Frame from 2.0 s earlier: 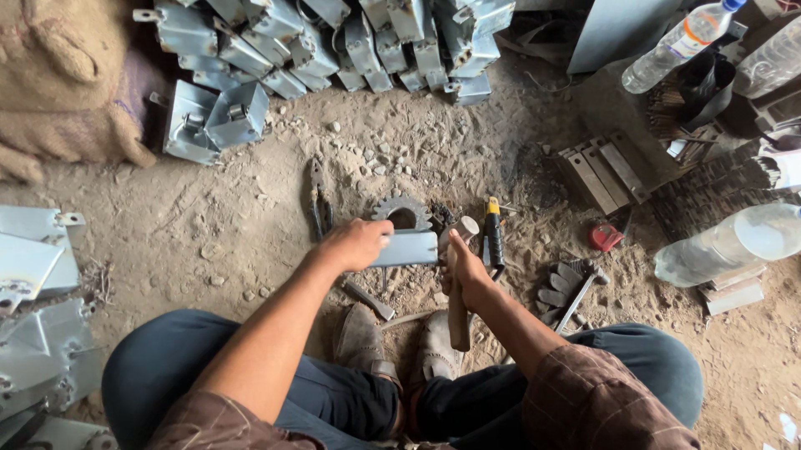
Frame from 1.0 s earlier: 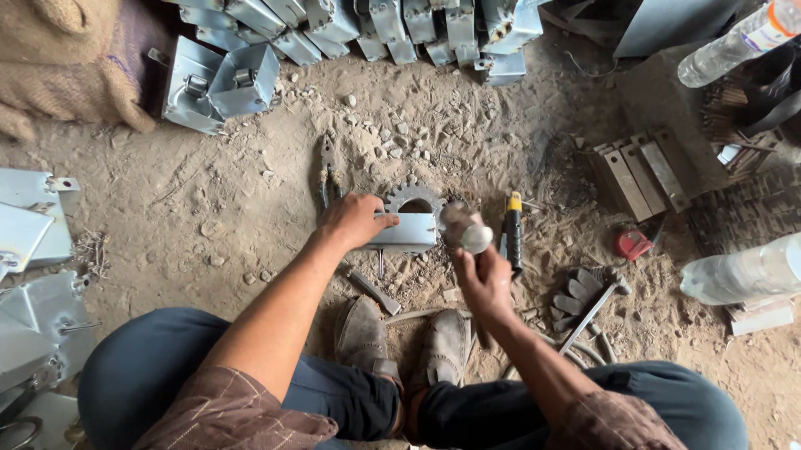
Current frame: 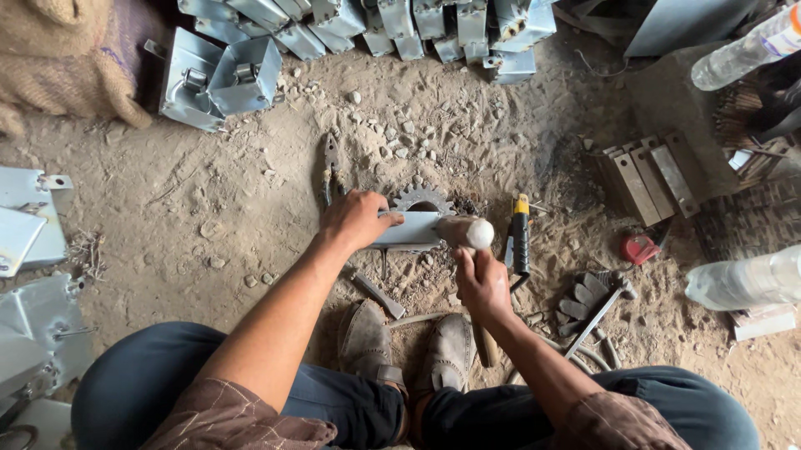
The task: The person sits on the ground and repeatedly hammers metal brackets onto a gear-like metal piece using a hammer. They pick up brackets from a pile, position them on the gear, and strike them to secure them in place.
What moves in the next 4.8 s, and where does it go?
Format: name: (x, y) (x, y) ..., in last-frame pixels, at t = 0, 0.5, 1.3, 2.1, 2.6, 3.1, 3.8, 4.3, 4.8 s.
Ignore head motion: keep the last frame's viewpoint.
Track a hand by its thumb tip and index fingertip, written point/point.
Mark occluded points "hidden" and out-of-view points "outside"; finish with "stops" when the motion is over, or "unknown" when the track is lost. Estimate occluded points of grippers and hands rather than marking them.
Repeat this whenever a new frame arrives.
wooden-handled hammer: (471, 259) (476, 253) (473, 247) (475, 241) (504, 247) (524, 250) (510, 241) (489, 268) (481, 269)
galvanized metal box bracket: (396, 230) (396, 233) (394, 239) (395, 236) (398, 236) (403, 204) (392, 215) (401, 217) (400, 228)
left hand: (401, 223)/(385, 221) (402, 225)/(386, 216) (400, 228)/(387, 220) (399, 226)/(385, 226) (397, 216)/(385, 227) (398, 216)/(397, 205) (398, 230)/(388, 240) (411, 239)/(420, 197) (407, 246)/(422, 211)
right hand: (461, 252)/(462, 265) (467, 245)/(466, 261) (460, 237)/(462, 248) (461, 225)/(463, 237) (496, 223)/(489, 246) (521, 223)/(510, 247) (491, 232)/(491, 228) (472, 258)/(471, 254) (470, 263)/(469, 274)

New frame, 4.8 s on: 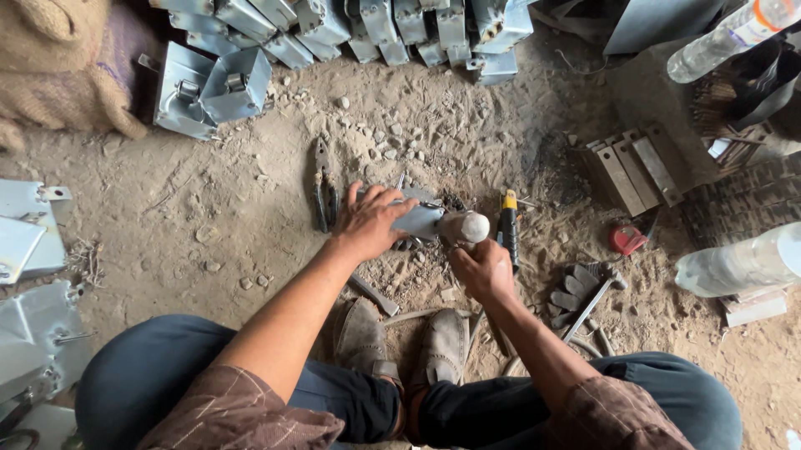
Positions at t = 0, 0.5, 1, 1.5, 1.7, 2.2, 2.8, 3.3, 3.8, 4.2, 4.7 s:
wooden-handled hammer: (472, 255) (471, 251) (475, 249) (481, 245) (492, 242) (491, 249) (486, 245) (484, 236) (486, 235) (479, 241) (491, 236)

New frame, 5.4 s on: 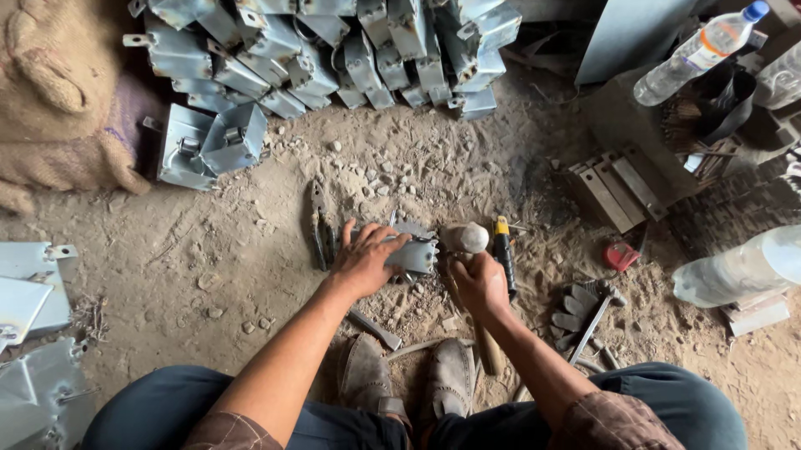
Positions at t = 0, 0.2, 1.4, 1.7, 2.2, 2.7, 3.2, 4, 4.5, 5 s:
wooden-handled hammer: (469, 267) (462, 278) (470, 280) (468, 330) (468, 345) (464, 358) (464, 358) (464, 358) (459, 348) (475, 318)
galvanized metal box bracket: (389, 252) (388, 256) (388, 254) (388, 262) (446, 259) (451, 280) (398, 271) (402, 259) (380, 255) (382, 263)
left hand: (394, 275)/(403, 241) (393, 273)/(406, 242) (396, 278)/(404, 235) (399, 270)/(400, 237) (436, 240)/(444, 211) (433, 250)/(445, 218) (406, 230)/(406, 224) (405, 266)/(391, 275) (396, 271)/(367, 262) (391, 286)/(377, 250)
right hand: (455, 266)/(457, 276) (448, 270)/(452, 276) (450, 279)/(452, 285) (445, 323)/(450, 324) (461, 357)/(444, 342) (439, 323)/(434, 295) (459, 250)/(439, 243) (451, 248)/(435, 274) (455, 361)/(445, 331) (465, 307)/(468, 301)

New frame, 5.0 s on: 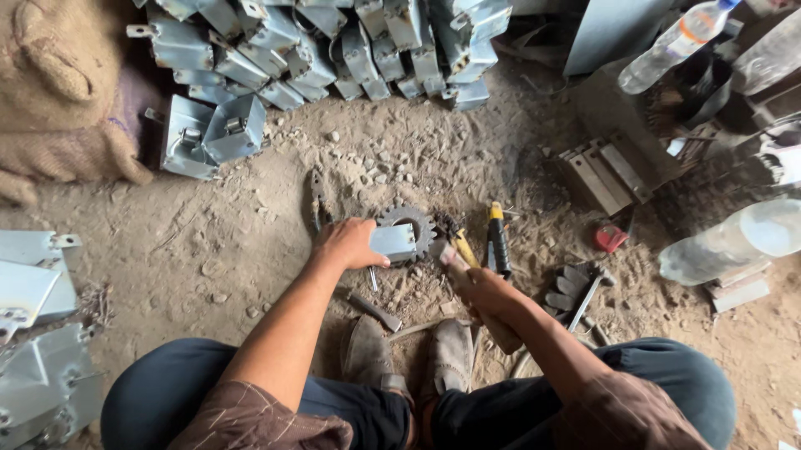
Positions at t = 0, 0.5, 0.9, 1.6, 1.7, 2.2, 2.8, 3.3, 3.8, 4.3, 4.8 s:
wooden-handled hammer: (467, 280) (465, 247) (425, 244) (412, 242) (413, 252) (416, 252) (420, 248) (422, 242) (430, 236) (430, 243) (440, 243)
left hand: (385, 266)/(371, 232) (384, 262)/(383, 214) (382, 266)/(382, 218) (383, 262)/(384, 217) (380, 260)/(386, 217) (377, 256)/(387, 217) (373, 257)/(384, 218) (377, 259)/(385, 216) (383, 263)/(383, 219) (381, 263)/(386, 220) (376, 262)/(384, 230)
right hand: (456, 285)/(459, 280) (475, 230)/(470, 240) (436, 249)/(439, 273) (432, 251)/(437, 266) (432, 256)/(437, 275) (432, 255)/(437, 265) (429, 249)/(439, 260) (427, 250)/(435, 256) (431, 244)/(433, 253) (430, 242)/(437, 256) (431, 237)/(436, 248)

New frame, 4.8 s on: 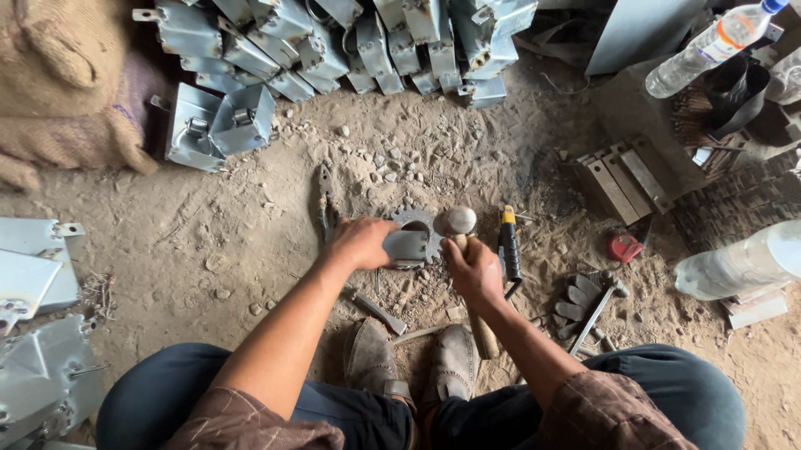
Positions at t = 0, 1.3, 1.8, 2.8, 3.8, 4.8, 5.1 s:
wooden-handled hammer: (464, 255) (484, 258) (477, 268) (463, 278) (449, 288) (461, 282) (467, 279)
galvanized metal box bracket: (389, 246) (407, 223) (408, 224) (408, 224) (407, 227) (411, 225) (414, 222)
left hand: (388, 264)/(397, 231) (422, 255)/(416, 261) stops
right hand: (446, 241)/(451, 252) (467, 252)/(465, 262) (457, 259)/(463, 282) (441, 277)/(450, 283) (429, 284)/(437, 292) (442, 276)/(451, 283) (445, 275)/(455, 280)

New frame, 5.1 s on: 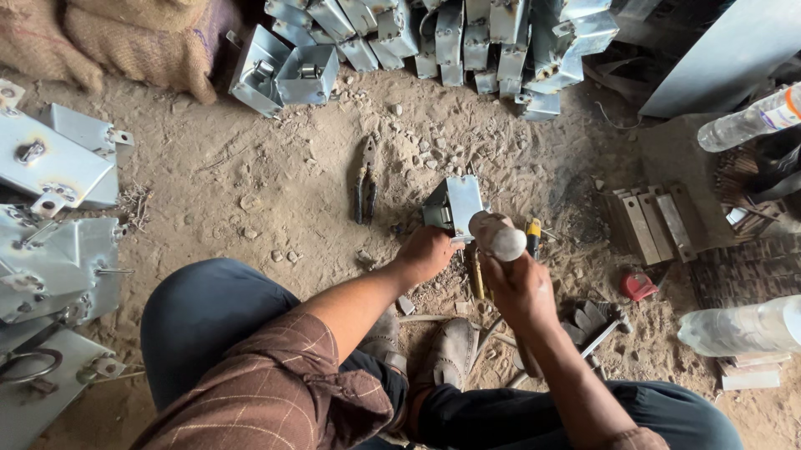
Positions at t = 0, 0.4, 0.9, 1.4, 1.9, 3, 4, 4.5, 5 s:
wooden-handled hammer: (503, 266) (504, 265) (509, 261) (571, 252) (551, 252) (497, 257) (482, 253) (492, 248) (494, 251)
galvanized metal box bracket: (456, 207) (456, 205) (453, 208) (466, 225) (421, 204) (424, 205) (431, 205) (426, 195) (426, 200)
left hand: (456, 245)/(450, 248) (460, 242)/(455, 244) (463, 244)/(457, 241) (473, 235)/(474, 233) (418, 186)/(414, 187) (418, 194)/(415, 196) (428, 215)/(426, 185) (438, 229)/(448, 191) (429, 229)/(449, 193)
right hand: (485, 258)/(491, 266) (486, 256)/(491, 261) (495, 249)/(501, 255) (556, 228)/(554, 246) (535, 235)/(531, 243) (482, 243)/(477, 253) (474, 244)/(464, 254) (488, 231)/(482, 247) (487, 230)/(482, 246)

